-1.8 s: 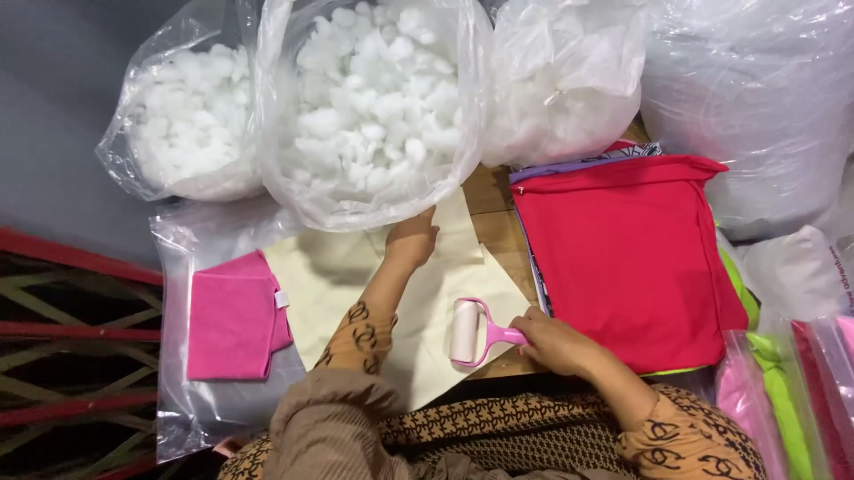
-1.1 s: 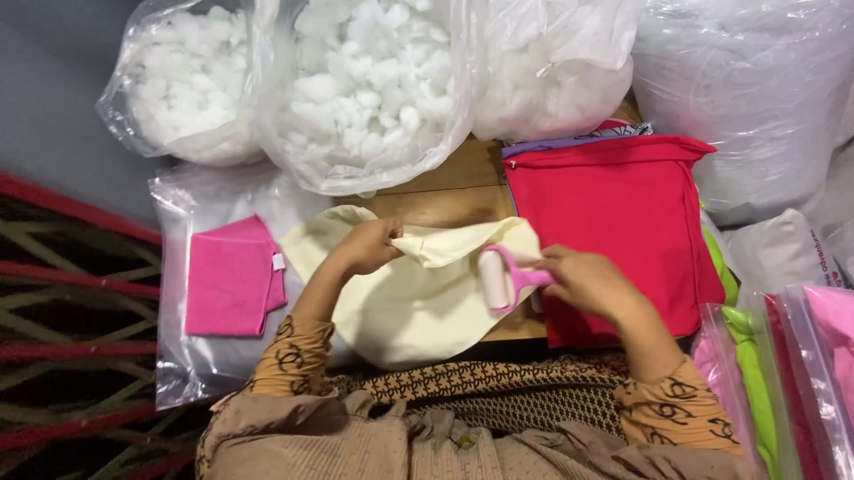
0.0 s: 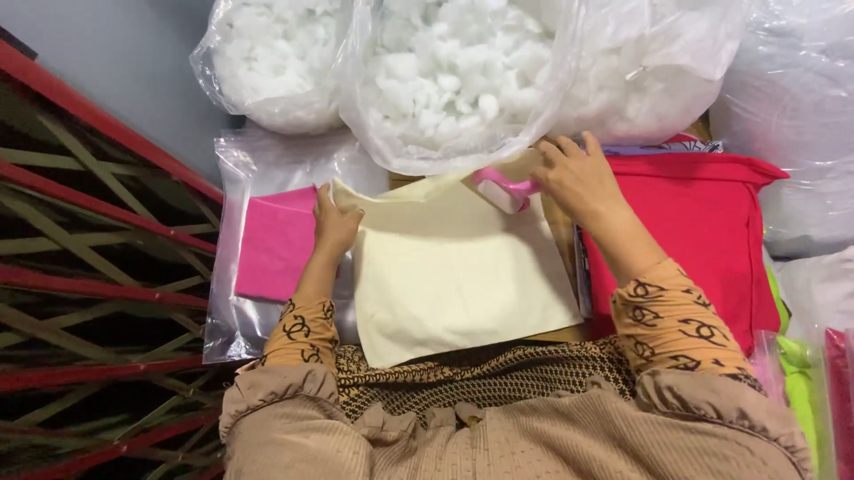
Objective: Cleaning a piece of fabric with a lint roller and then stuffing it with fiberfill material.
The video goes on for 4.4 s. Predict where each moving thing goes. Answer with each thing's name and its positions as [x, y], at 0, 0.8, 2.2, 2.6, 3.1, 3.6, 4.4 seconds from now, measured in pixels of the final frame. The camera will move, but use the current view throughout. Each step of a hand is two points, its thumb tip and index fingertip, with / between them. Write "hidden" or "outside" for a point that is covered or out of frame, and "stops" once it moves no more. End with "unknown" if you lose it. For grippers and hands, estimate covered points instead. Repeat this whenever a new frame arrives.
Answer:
cream fabric cover: [460, 267] [449, 242] [435, 223] stops
pink lint roller: [507, 188] [542, 206] [444, 263] [532, 237] [545, 258] [555, 270] [495, 286]
left hand: [359, 212]/[327, 185] [391, 305]/[383, 274] [402, 295]/[393, 239] [400, 299]/[390, 243] [405, 299]/[392, 242] [395, 302]/[390, 246] [415, 306]/[407, 248]
right hand: [548, 190]/[541, 172] [569, 205]/[566, 189] [473, 262]/[468, 249] [563, 239]/[559, 221] [578, 259]/[573, 244] [592, 271]/[583, 254] [530, 288]/[524, 271]

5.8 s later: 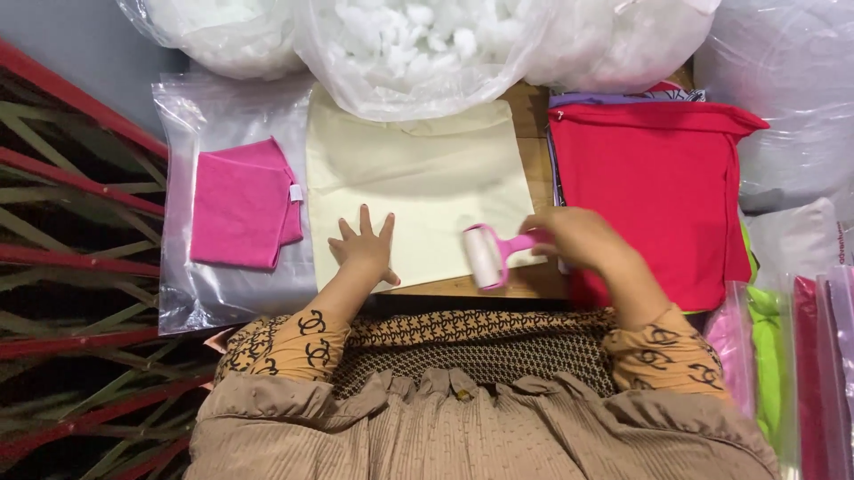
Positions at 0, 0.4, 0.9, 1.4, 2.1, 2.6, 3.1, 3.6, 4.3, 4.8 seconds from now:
pink lint roller: [499, 252] [452, 263] [492, 259] [500, 262] [542, 252] [549, 251] [559, 242] [458, 256] [508, 207] [497, 188]
left hand: [392, 281]/[388, 218] [390, 278]/[397, 216] [388, 279]/[393, 221] [392, 281]/[390, 221] [384, 285]/[383, 219] [394, 284]/[389, 219] [394, 283]/[386, 222] [390, 278]/[377, 218] [383, 272]/[368, 208] [384, 262]/[366, 202]
right hand: [535, 252]/[524, 233] [493, 268]/[483, 248] [532, 259]/[522, 242] [546, 267]/[536, 247] [590, 257]/[574, 237] [595, 258]/[584, 235] [599, 245]/[592, 225] [494, 256]/[484, 239] [543, 205]/[535, 193] [533, 190]/[527, 173]

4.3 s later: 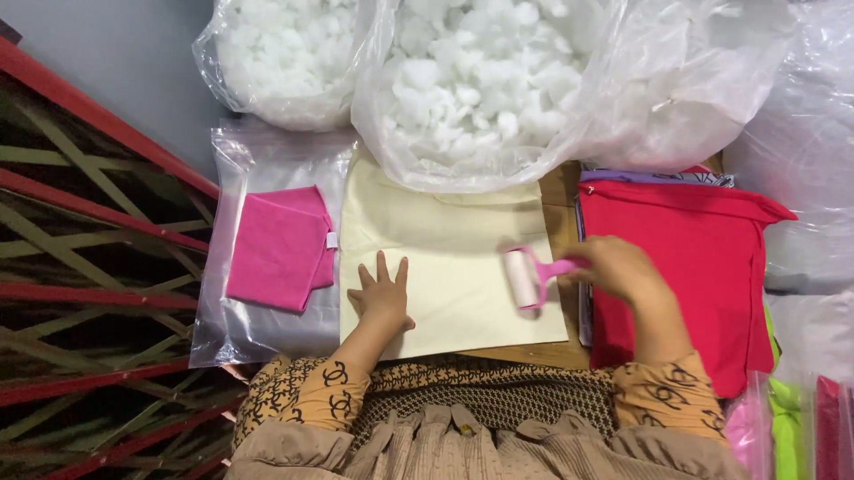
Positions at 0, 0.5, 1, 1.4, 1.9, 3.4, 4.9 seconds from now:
cream fabric cover: [451, 256] [451, 256] [451, 256] [451, 256] [467, 268] [594, 342] [441, 267]
pink lint roller: [536, 275] [526, 254] [499, 236] [521, 281] [569, 287] [643, 323] [422, 250]
left hand: [410, 324]/[401, 260] [411, 314]/[400, 255] [426, 309]/[413, 253] [435, 321]/[427, 261] [452, 327]/[430, 290] [432, 277]/[445, 279] [394, 322]/[386, 277]
right hand: [570, 277]/[564, 263] [562, 261]/[557, 243] [531, 241]/[529, 228] [554, 283]/[549, 266] [609, 324]/[609, 300] [710, 380]/[718, 333] [451, 250]/[451, 238]

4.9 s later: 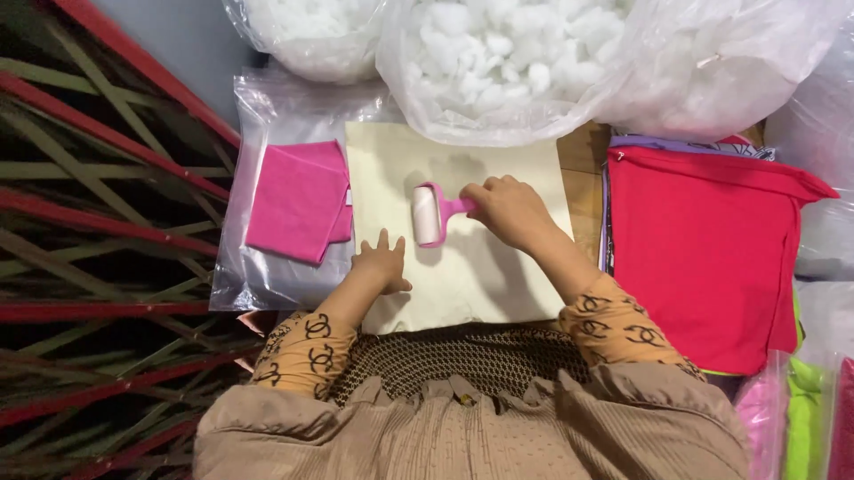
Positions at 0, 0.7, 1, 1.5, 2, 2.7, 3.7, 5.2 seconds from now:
pink lint roller: [442, 212] [452, 244] [596, 233] [525, 277] [459, 281] [465, 278] [599, 296] [498, 282]
left hand: [408, 285]/[400, 240] [422, 297]/[408, 248] [424, 291]/[410, 240] [421, 280]/[410, 229] [397, 285]/[399, 242] [393, 284]/[397, 250] [398, 271]/[396, 246] [421, 277]/[419, 247]
right hand: [471, 213]/[472, 200] [483, 244]/[478, 231] [628, 240]/[625, 219] [560, 287]/[557, 269] [488, 289]/[485, 273] [497, 289]/[494, 272] [634, 308]/[634, 290] [536, 290]/[533, 272]

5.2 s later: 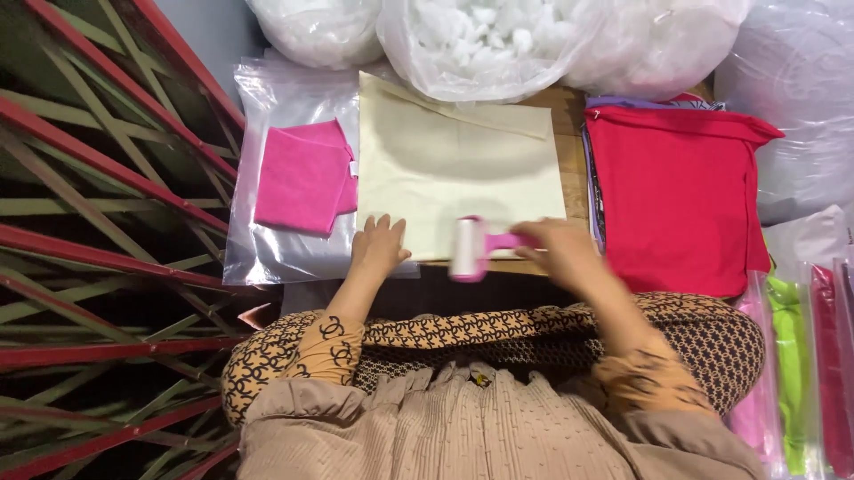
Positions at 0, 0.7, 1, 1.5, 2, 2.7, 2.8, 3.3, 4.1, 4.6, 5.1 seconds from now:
cream fabric cover: [460, 176] [460, 176] [460, 176] [460, 176] [460, 176] [460, 176] [460, 176] [460, 176] [460, 176] [465, 178] [470, 229]
pink lint roller: [482, 247] [464, 249] [584, 227] [481, 220] [438, 198] [422, 179] [489, 169] [454, 240] [570, 223] [480, 193] [498, 243]
left hand: [405, 253]/[400, 224] [412, 261]/[402, 212] [408, 263]/[394, 205] [388, 260]/[378, 202] [386, 259]/[364, 206] [377, 253]/[354, 214] [380, 253]/[356, 215] [393, 266]/[385, 211] [411, 264]/[398, 210] [426, 254]/[416, 204] [433, 275]/[412, 257]
right hand: [518, 249]/[514, 233] [497, 250]/[490, 236] [615, 229]/[608, 210] [517, 218]/[508, 205] [469, 197]/[460, 185] [452, 180]/[445, 163] [518, 169]/[515, 155] [482, 237]/[475, 225] [612, 225]/[599, 209] [512, 209]/[508, 196] [541, 250]/[535, 246]

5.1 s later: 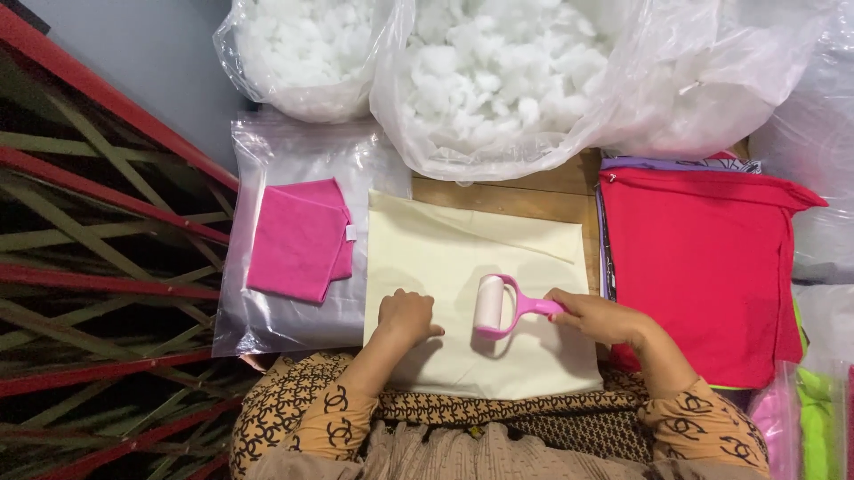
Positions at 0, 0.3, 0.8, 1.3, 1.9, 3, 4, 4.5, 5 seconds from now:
cream fabric cover: [478, 300] [477, 290] [474, 274] [474, 274] [474, 274] [486, 281] [558, 237] [502, 271] [498, 257]
pink lint roller: [508, 305] [488, 269] [488, 230] [581, 247] [578, 199] [529, 227] [734, 232] [582, 318] [507, 264]
left hand: [442, 332]/[422, 311] [419, 248]/[411, 238] [393, 264]/[379, 217] [392, 275]/[382, 223] [400, 253]/[392, 204] [386, 210]/[390, 206] [336, 267]/[334, 253] [424, 320]/[410, 305] [449, 261]/[435, 211]
right hand: [552, 317]/[546, 310] [530, 273]/[522, 275] [526, 243]/[521, 226] [615, 249]/[611, 235] [622, 201]/[612, 182] [558, 238]/[562, 197] [781, 279]/[795, 243] [628, 350]/[622, 325] [537, 276]/[536, 264]

